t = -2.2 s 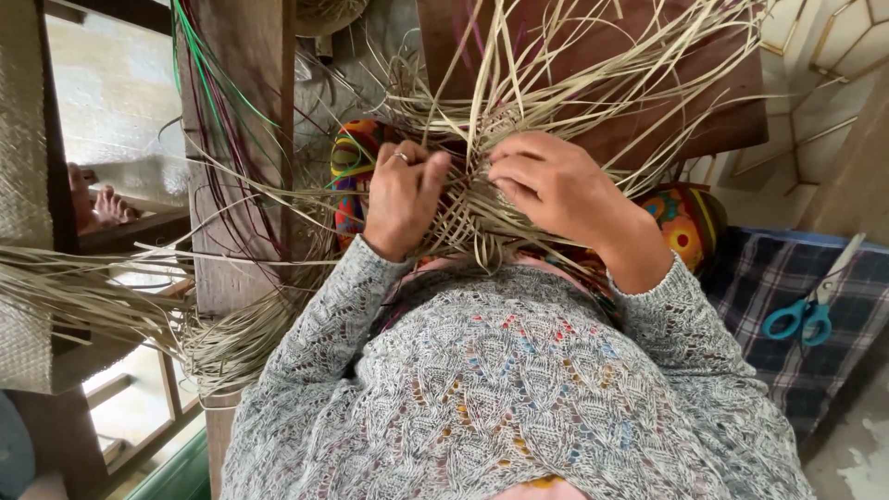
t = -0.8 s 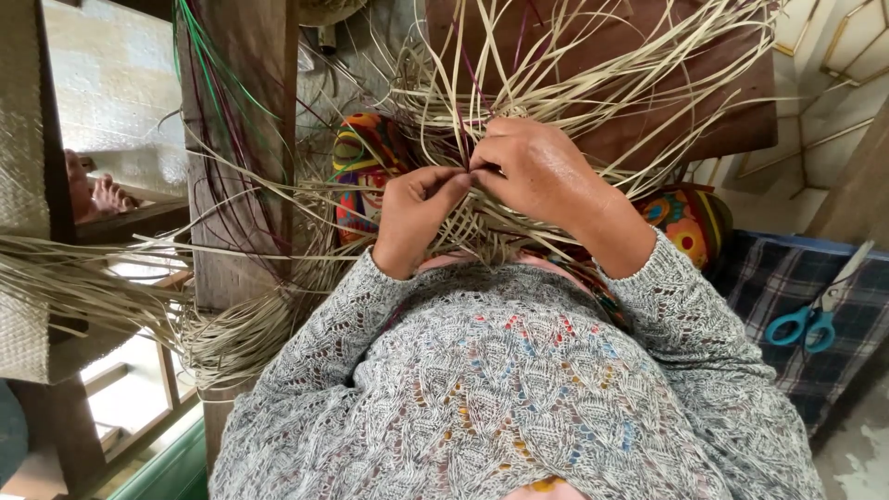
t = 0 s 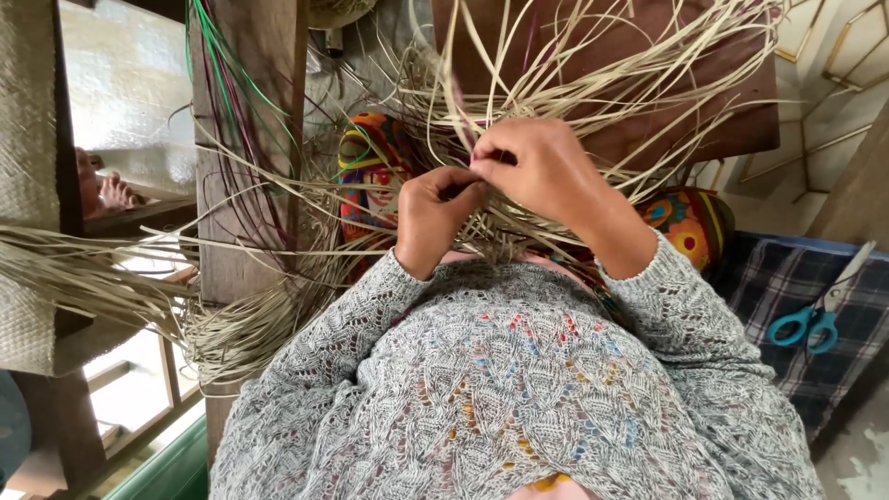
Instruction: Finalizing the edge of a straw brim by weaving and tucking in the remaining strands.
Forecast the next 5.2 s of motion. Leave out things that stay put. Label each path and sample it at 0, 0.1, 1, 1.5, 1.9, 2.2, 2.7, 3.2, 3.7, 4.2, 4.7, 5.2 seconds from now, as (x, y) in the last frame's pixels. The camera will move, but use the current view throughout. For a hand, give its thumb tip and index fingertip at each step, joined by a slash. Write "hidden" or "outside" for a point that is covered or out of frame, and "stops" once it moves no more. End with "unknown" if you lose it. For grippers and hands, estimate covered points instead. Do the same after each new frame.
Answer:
left hand: (485, 186)/(487, 178) (484, 184)/(487, 176) (476, 177)/(480, 172) (482, 186)/(484, 189) (479, 177)/(477, 186) (480, 181)/(476, 185) (480, 179)/(483, 181) (477, 178)/(477, 186) (479, 169)/(479, 181) (488, 174)/(481, 178) (482, 172)/(484, 183) (485, 167)/(486, 171)
right hand: (477, 168)/(475, 167) (488, 178)/(491, 170) (491, 190)/(490, 180) (495, 168)/(493, 178) (494, 177)/(490, 170) (487, 171)/(484, 164) (492, 212)/(494, 198) (493, 187)/(496, 184) (501, 165)/(510, 158) (489, 173)/(494, 171) (502, 195)/(501, 188) (508, 174)/(515, 173)

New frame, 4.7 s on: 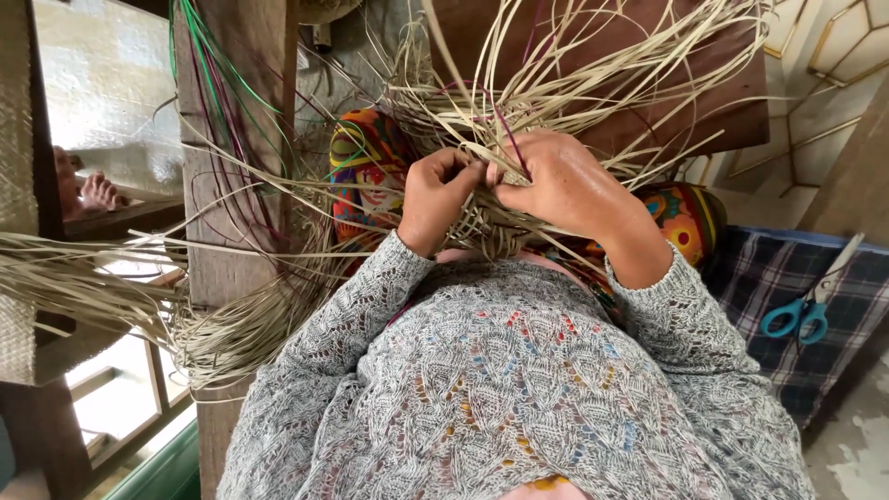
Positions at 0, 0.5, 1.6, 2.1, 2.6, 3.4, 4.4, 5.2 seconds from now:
left hand: (478, 168)/(480, 179) (480, 163)/(482, 168) (481, 159)/(487, 159) (490, 172)/(488, 177) (485, 165)/(483, 172) (493, 162)/(483, 166) (496, 147)/(491, 155) (478, 179)/(469, 160)
right hand: (499, 191)/(498, 184) (504, 170)/(511, 169) (493, 197)/(513, 196) (708, 186)/(707, 181) (631, 211)/(636, 213) (447, 132)/(426, 124) (412, 213)/(402, 225) (502, 192)/(506, 175)

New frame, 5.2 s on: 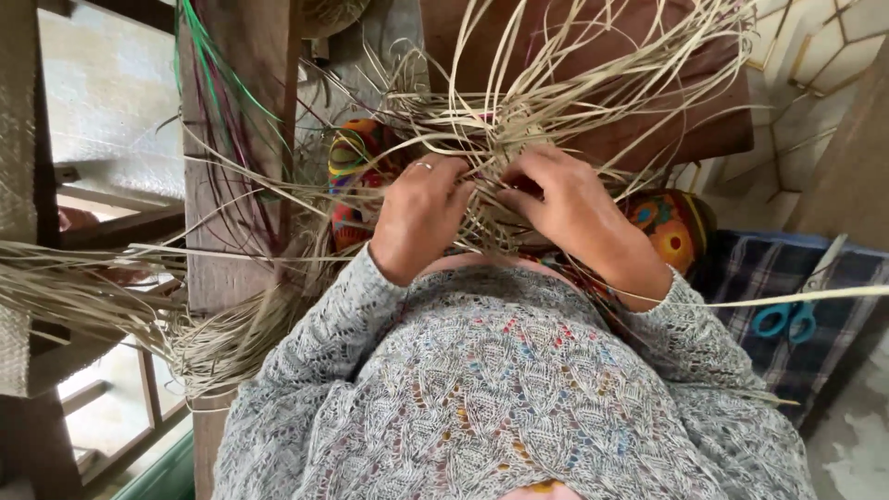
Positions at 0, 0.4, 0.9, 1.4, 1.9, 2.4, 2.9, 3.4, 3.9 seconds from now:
left hand: (473, 185)/(465, 166) (468, 185)/(473, 174) (477, 197)/(482, 196) (477, 192)/(486, 190) (481, 185)/(473, 208) (488, 169)/(488, 175) (494, 188)/(492, 200) (485, 205)/(474, 208) (476, 197)/(485, 204)
right hand: (497, 197)/(501, 180) (499, 167)/(490, 151) (492, 166)/(468, 126) (500, 166)/(459, 128) outside/(489, 6) (587, 252)/(587, 249) (513, 187)/(513, 183) (473, 187)/(471, 184) (504, 219)/(501, 222)

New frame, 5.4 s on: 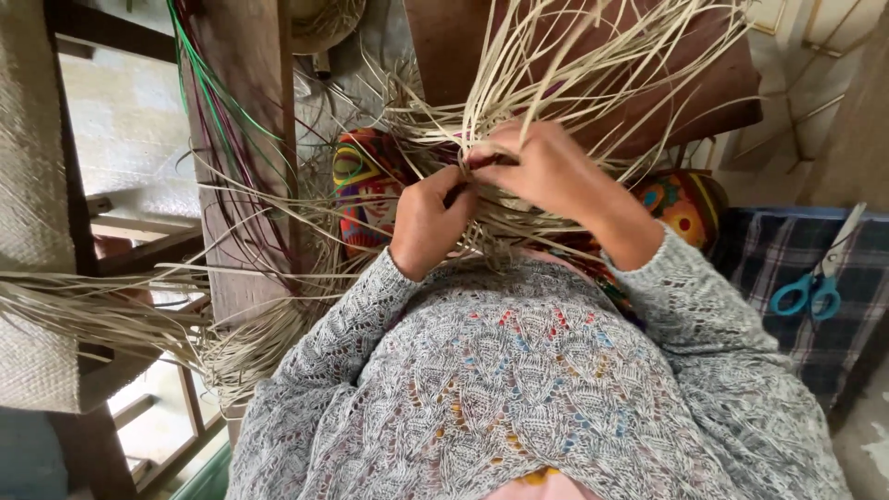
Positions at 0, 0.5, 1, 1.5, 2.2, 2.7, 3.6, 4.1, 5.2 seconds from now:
right hand: (483, 179)/(479, 165) (492, 201)/(503, 200) (507, 191)/(506, 178) (490, 199)/(493, 191) (496, 162)/(497, 165) (476, 169)/(477, 162) (541, 173)/(550, 176) (511, 163)/(512, 158) (493, 147)/(493, 155)

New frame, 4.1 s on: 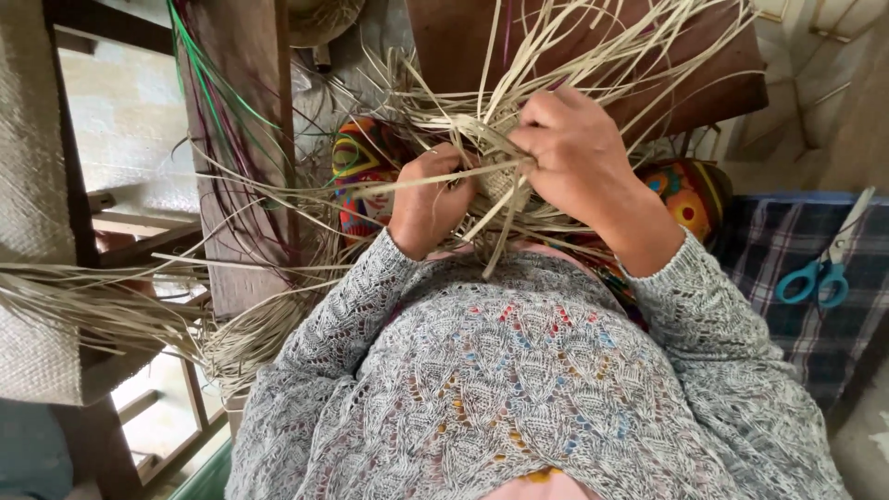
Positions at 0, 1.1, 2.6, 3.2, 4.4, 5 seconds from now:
left hand: (480, 171)/(483, 173) (474, 170)/(466, 187) (483, 160)/(473, 175) (480, 159)/(480, 164) (481, 159)/(477, 156) (470, 156)/(472, 157)
right hand: (511, 152)/(512, 147) (491, 133)/(492, 142) (513, 175)/(518, 167) unknown

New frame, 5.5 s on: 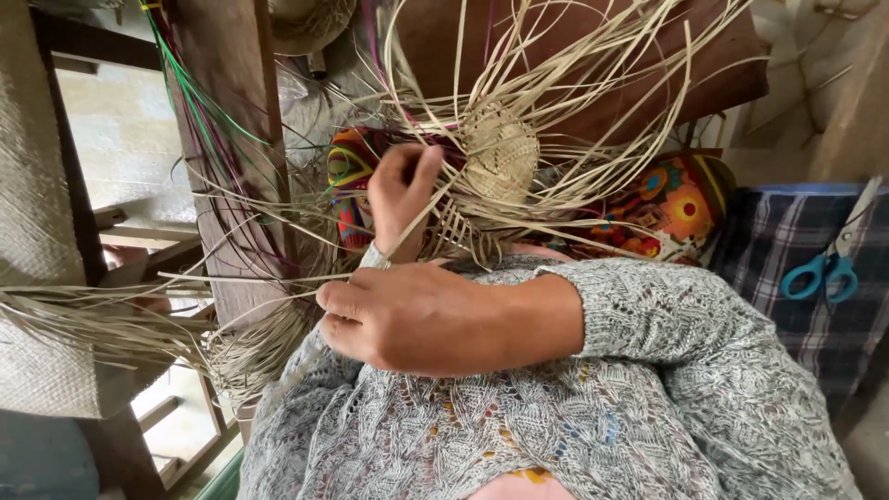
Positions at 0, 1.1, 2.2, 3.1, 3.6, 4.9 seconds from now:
left hand: (440, 156)/(434, 161) (444, 167)/(445, 181) (453, 187)/(452, 190) (452, 184)/(458, 183) (454, 184)/(462, 189) (456, 173)/(460, 173)
right hand: (353, 327)/(349, 331) (488, 184)/(480, 173) (453, 173)/(454, 181) (473, 201)/(483, 192) (471, 179)/(469, 192) (503, 180)/(508, 178)

